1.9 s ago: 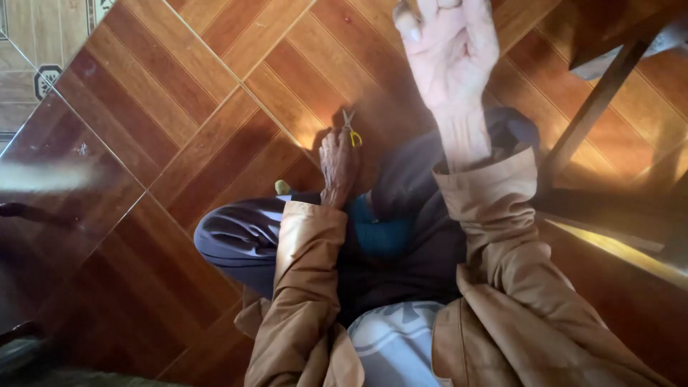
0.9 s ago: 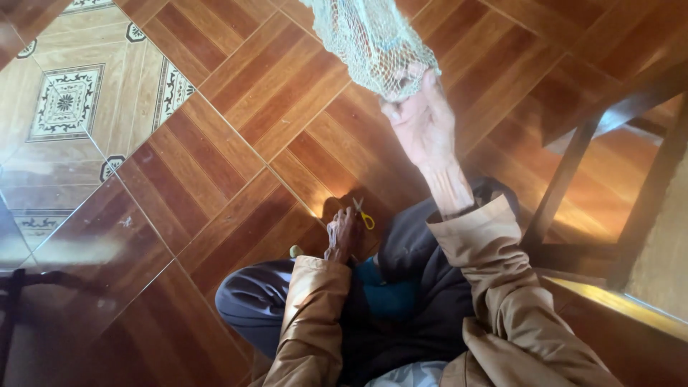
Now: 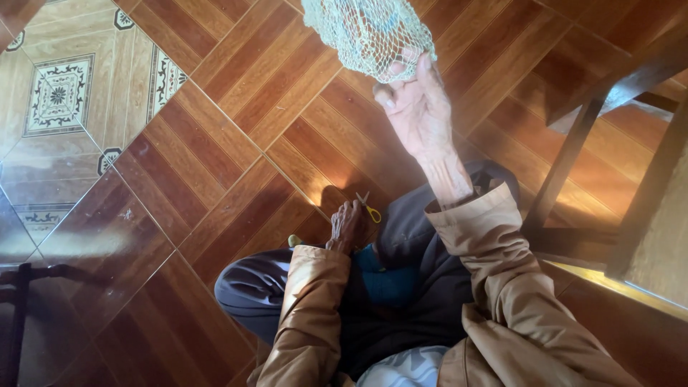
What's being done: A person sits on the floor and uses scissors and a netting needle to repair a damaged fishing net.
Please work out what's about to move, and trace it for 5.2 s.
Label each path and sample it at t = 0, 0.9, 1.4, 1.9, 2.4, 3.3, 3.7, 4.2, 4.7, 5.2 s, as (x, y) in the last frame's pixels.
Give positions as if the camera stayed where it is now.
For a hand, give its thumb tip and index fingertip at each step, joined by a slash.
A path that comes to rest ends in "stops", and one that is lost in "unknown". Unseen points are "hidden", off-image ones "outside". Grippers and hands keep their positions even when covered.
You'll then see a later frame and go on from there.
yellow-handled scissors: (368, 209) (396, 218) (393, 217) (402, 233) (401, 245) (387, 243) (358, 232) (352, 151) (370, 128) (370, 122)
pale green fishing net: (371, 35) (381, 42) (388, 41) (384, 50) (383, 54) (383, 54) (385, 53) (380, 46) stops
left hand: (367, 210)/(359, 210) (394, 219)/(387, 222) (374, 239)/(392, 229) (388, 236)/(395, 227) (398, 244)/(398, 226) (389, 251)/(373, 223) (360, 248)/(368, 237) (361, 182)/(368, 159) (361, 147)/(377, 129) (374, 154)/(381, 126)
right hand: (426, 60)/(419, 66) (428, 56)/(418, 57) (433, 53)/(418, 51) (426, 53)/(409, 48) (426, 58)/(412, 55) (426, 57)/(410, 52) (428, 54)/(412, 51) (428, 56)/(414, 64) stops

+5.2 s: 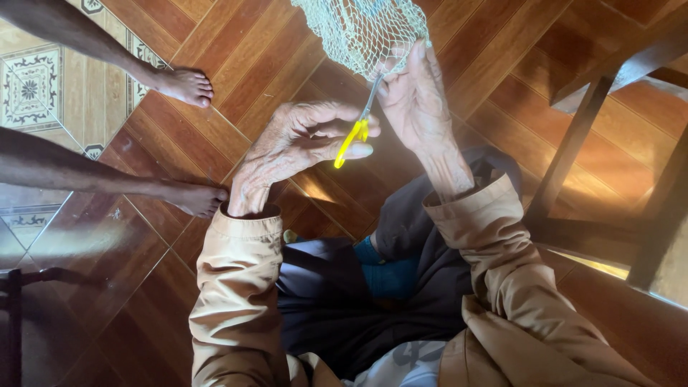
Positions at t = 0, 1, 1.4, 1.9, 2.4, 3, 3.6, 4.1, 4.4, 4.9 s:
yellow-handled scissors: (362, 120) (371, 115) (370, 109) (369, 102) (368, 102) (374, 136) (334, 77) (341, 97) (326, 90) (347, 95)
left hand: (369, 156)/(375, 124) (377, 148)/(384, 122) (378, 142)/(384, 121) (373, 135)/(382, 109) (368, 122)/(380, 100) (375, 171)/(384, 128) (358, 91)/(342, 68) (368, 112)/(339, 88) (354, 103)/(323, 80) (364, 105)/(357, 85)
right hand: (418, 51)/(412, 50) (419, 47)/(408, 44) (419, 45)/(399, 47) (418, 48)/(396, 47) (418, 47)/(400, 49) (421, 46)/(412, 50) (415, 60)/(400, 63) (414, 57)/(402, 50) (414, 54)/(406, 54) (409, 63)/(396, 61)

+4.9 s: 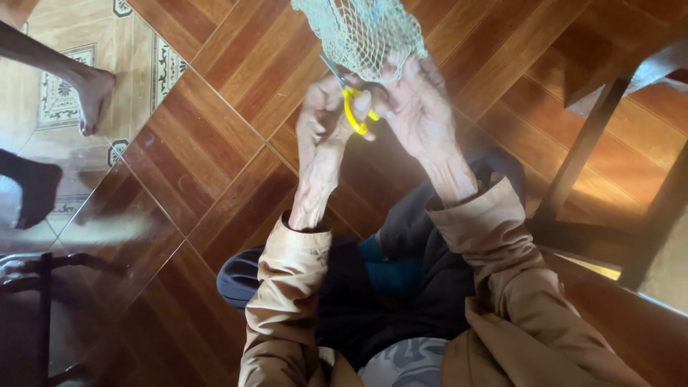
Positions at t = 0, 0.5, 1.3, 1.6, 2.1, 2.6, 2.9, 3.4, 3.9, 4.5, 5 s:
yellow-handled scissors: (348, 94) (342, 71) (293, 97) (277, 96) (291, 88) (296, 94) (297, 89) (302, 85) (301, 86) (317, 92) (314, 90)
pale green fishing net: (368, 35) (381, 40) (329, 33) (322, 20) (348, 48) (353, 56) (348, 60) (351, 61) (351, 65) (365, 52) (361, 64)
left hand: (364, 103)/(358, 84) (352, 81)/(353, 70) (301, 106)/(292, 88) (286, 102)/(281, 82) (299, 96)/(293, 77) (304, 99)/(301, 83) (305, 96)/(303, 80) (312, 88)/(310, 72) (312, 89)/(311, 73) (328, 99)/(325, 73) (325, 94)/(324, 73)
right hand: (411, 63)/(398, 62) (401, 88)/(394, 57) (416, 30)/(366, 21) (408, 22)/(387, 1) (416, 56)/(392, 19) (397, 47)/(406, 1) (394, 52)/(382, 20) (384, 72)/(376, 31) (366, 104)/(375, 45) (396, 68)/(398, 52) (393, 77)/(391, 32)

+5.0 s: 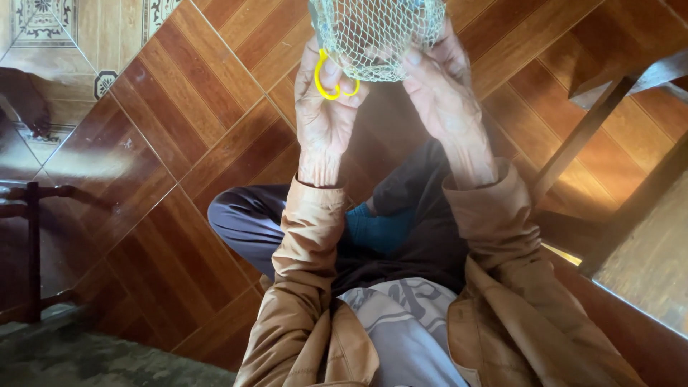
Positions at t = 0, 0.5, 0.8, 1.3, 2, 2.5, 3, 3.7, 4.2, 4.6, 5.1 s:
yellow-handled scissors: (325, 55) (331, 55) (337, 59) (333, 54) (340, 58) (350, 133) (356, 169) (357, 168) (353, 166) (353, 166) hidden
pale green fishing net: (376, 35) (384, 39) (392, 33) (388, 43) (400, 38) (439, 12) outside (427, 3) outside (434, 2) (413, 8)
left hand: (335, 62)/(337, 38) (340, 66)/(343, 42) (346, 72)/(351, 34) (341, 65)/(347, 35) (348, 70)/(350, 36) (335, 130)/(337, 130) (359, 178)/(355, 166) (358, 178)/(351, 171) (370, 209)/(369, 202) (373, 227)/(371, 227) (375, 68)/(424, 49)
right hand: (406, 54)/(412, 6) (386, 78)/(404, 25) (413, 65)/(422, 71) (410, 72)/(424, 18) (429, 73)/(430, 60) (462, 37)/outside (464, 18)/outside (457, 17)/outside (466, 13)/outside (465, 14)/outside (456, 37)/(448, 15)

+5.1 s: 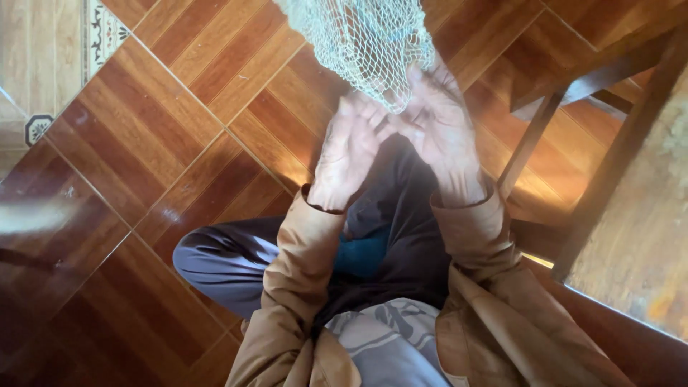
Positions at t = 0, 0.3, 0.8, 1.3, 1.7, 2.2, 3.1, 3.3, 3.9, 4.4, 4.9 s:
pale green fishing net: (371, 45) (369, 52) (360, 60) (361, 66) (362, 69) (368, 69) (368, 70) (370, 73) (372, 72) (369, 74) (367, 76)
left hand: (342, 103)/(385, 82) (357, 103)/(353, 86) (344, 103)/(339, 85) (347, 104)/(345, 100) (349, 105)/(351, 96) (362, 112)/(353, 94) (361, 113)/(352, 99) (364, 112)/(356, 96) (363, 113)/(356, 99) (362, 112)/(358, 97) (361, 114)/(352, 105)
right hand: (413, 70)/(405, 51) (406, 77)/(403, 57) (411, 92)/(411, 84) (385, 106)/(391, 59) (387, 100)/(390, 68) (393, 97)/(391, 67) (396, 94)/(393, 72) (395, 107)/(418, 115) (387, 93)/(390, 53) (385, 96)/(386, 72) (393, 92)/(397, 84)

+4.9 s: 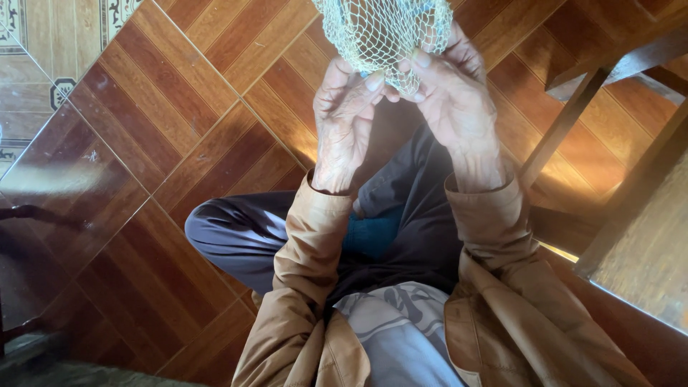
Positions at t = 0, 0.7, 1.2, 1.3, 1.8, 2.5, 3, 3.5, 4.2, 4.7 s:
pale green fishing net: (387, 39) (377, 42) (372, 44) (371, 44) (378, 44) (378, 45) (370, 48) (368, 49) (371, 50) (375, 48)
left hand: (378, 82)/(368, 72) (366, 82)/(355, 71) (362, 81)/(358, 76) (361, 80)/(355, 79) (366, 79)/(358, 72) (367, 78)/(362, 79) (374, 87)/(366, 60) (370, 86)/(364, 57) (368, 83)/(365, 73) (372, 81)/(369, 67)
right hand: (415, 58)/(420, 48) (407, 62)/(407, 51) (396, 67)/(396, 50) (397, 70)/(400, 54) (383, 92)/(403, 44) (396, 74)/(404, 23) (387, 77)/(390, 49) (387, 78)/(385, 50) (397, 72)/(392, 57) (403, 72)/(395, 49)

